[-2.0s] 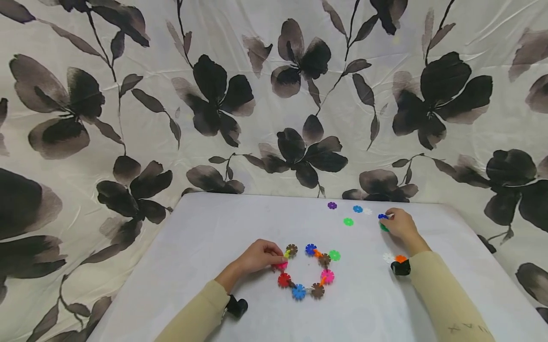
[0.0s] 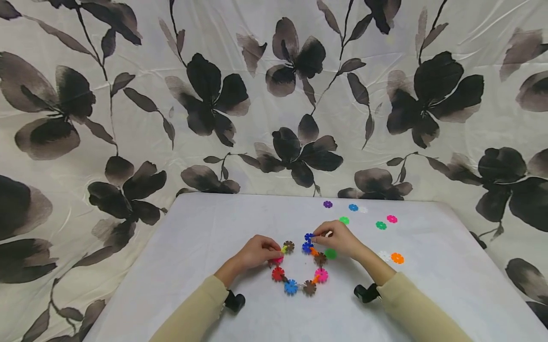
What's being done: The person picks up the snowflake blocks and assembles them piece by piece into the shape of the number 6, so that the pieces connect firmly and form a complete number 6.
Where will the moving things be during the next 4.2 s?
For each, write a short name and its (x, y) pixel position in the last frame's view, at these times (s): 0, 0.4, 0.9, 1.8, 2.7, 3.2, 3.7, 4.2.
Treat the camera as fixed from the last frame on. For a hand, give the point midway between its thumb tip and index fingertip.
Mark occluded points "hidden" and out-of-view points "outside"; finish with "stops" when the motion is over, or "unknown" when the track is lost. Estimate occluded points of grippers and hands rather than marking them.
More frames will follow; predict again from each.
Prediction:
dark blue snowflake block: (309, 237) (296, 242) (295, 245) stops
right hand: (304, 237) (291, 242) (290, 245) (289, 248) stops

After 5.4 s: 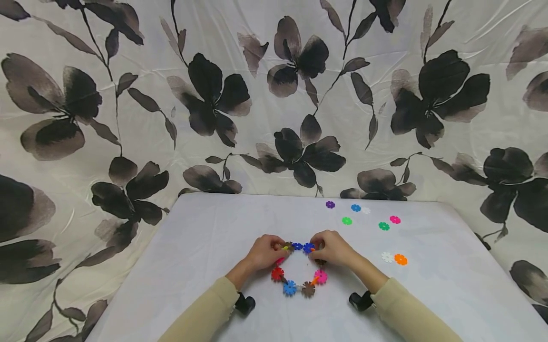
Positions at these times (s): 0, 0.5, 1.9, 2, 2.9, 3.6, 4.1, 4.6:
left hand: (280, 248) (281, 248) (282, 250) (282, 249) (269, 253) stops
right hand: (301, 248) (299, 249) (298, 251) (298, 249) (320, 242) (371, 231) (378, 252) (378, 251)

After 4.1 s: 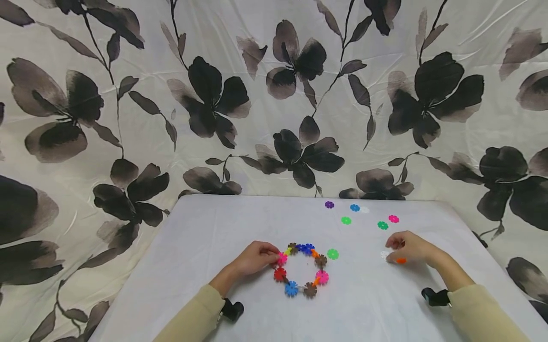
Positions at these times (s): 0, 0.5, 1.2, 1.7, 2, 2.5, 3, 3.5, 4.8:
white snowflake block: (385, 255) (385, 252) (331, 240) (300, 240) (288, 243) (283, 246) (281, 248) stops
right hand: (376, 251) (377, 249) (323, 235) (292, 237) (280, 237) (273, 240) (272, 245) stops

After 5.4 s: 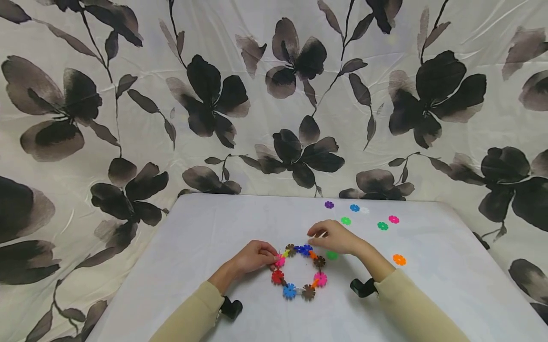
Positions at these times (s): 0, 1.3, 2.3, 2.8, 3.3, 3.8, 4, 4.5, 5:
orange snowflake block: hidden (400, 259) (361, 247) (330, 240) (292, 241) (283, 240) stops
right hand: (300, 238) (391, 258) (353, 243) (322, 236) (285, 236) (277, 235) stops

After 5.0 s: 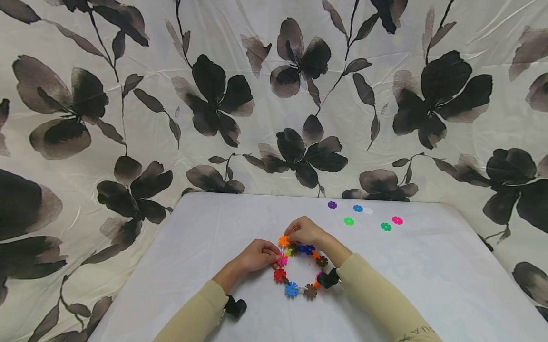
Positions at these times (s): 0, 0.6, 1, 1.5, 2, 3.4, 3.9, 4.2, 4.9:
right hand: (278, 236) (277, 237) (278, 239) (278, 241) (285, 237) (367, 224) (378, 224) stops

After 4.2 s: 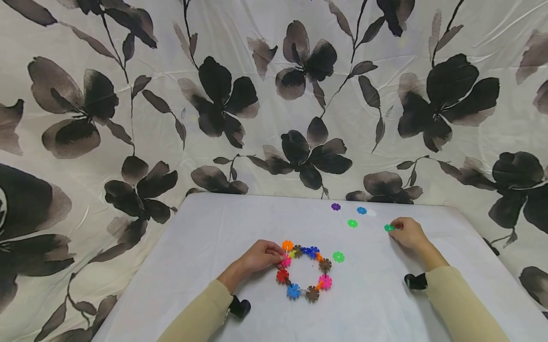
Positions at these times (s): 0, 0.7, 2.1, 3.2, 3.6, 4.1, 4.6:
teal green snowflake block: (390, 228) (391, 230) (337, 234) (297, 233) (292, 234) stops
right hand: (381, 228) (384, 228) (329, 230) (289, 229) (284, 229) (281, 232) (280, 233)

